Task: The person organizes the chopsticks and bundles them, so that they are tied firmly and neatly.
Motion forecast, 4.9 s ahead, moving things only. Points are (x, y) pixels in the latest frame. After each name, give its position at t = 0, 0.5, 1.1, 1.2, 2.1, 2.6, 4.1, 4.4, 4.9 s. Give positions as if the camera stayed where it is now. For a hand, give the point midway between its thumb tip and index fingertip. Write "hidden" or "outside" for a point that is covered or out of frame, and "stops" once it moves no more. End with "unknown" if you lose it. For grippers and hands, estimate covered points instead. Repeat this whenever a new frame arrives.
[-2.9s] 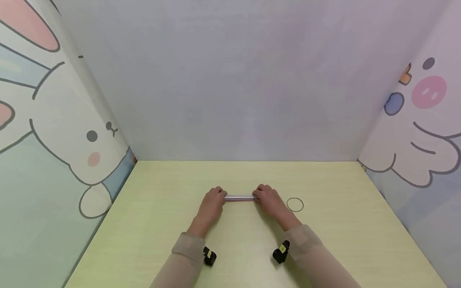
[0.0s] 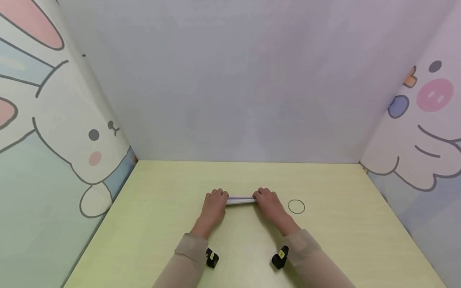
bunch of pastel chopsticks: (242, 200) (242, 201) (239, 199) (238, 199) (236, 195) (233, 195) (232, 197) stops
left hand: (224, 205) (222, 203) (218, 203) (217, 202) (220, 194) (220, 197) (216, 194) (212, 194) (210, 195)
right hand: (256, 201) (257, 201) (254, 204) (253, 204) (269, 179) (266, 177) (264, 179) (278, 193) (291, 213)

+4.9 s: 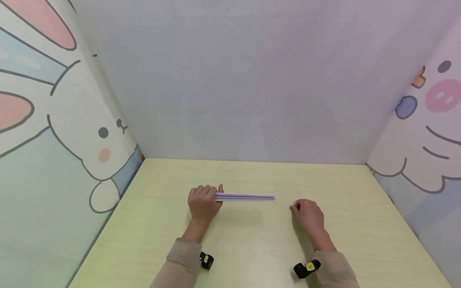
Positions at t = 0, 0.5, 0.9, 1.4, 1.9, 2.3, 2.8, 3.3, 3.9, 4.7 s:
dark rubber band: (297, 205) (294, 203) (278, 188) (269, 195) (269, 195) (268, 199) (269, 197) (263, 196) (267, 197) (268, 197)
right hand: (295, 212) (295, 202) (284, 193) (278, 200) (275, 205) (270, 209) (269, 205) (255, 215) (268, 202) (272, 199)

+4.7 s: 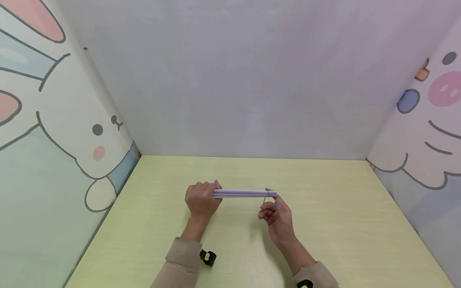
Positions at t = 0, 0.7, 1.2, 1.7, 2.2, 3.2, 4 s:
right hand: (271, 197) (270, 202) (272, 206) (269, 208) (256, 224) (265, 204) (270, 203)

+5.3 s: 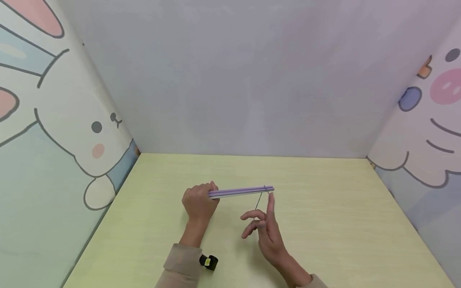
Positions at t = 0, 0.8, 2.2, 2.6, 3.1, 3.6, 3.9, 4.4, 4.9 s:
dark rubber band: (263, 195) (267, 198) (263, 199) (264, 199) (269, 198) (268, 198) (270, 198) (271, 203) (269, 202)
right hand: (267, 208) (274, 199) (257, 217) (257, 222) (273, 211) (271, 205) (277, 203) (272, 205) (271, 206)

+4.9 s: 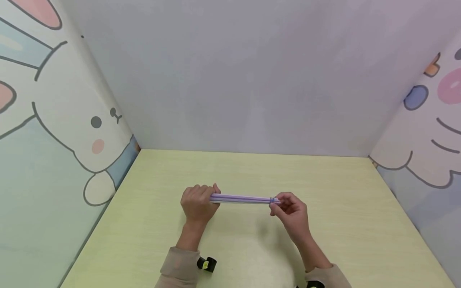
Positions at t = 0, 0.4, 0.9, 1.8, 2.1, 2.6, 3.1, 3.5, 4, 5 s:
dark rubber band: (272, 201) (270, 199) (268, 199) (267, 203) (265, 203) (263, 204) (262, 203) (263, 203) (260, 203) (252, 200)
right hand: (274, 205) (275, 202) (275, 201) (268, 207) (266, 206) (264, 208) (265, 208) (265, 209) (266, 208) (262, 205)

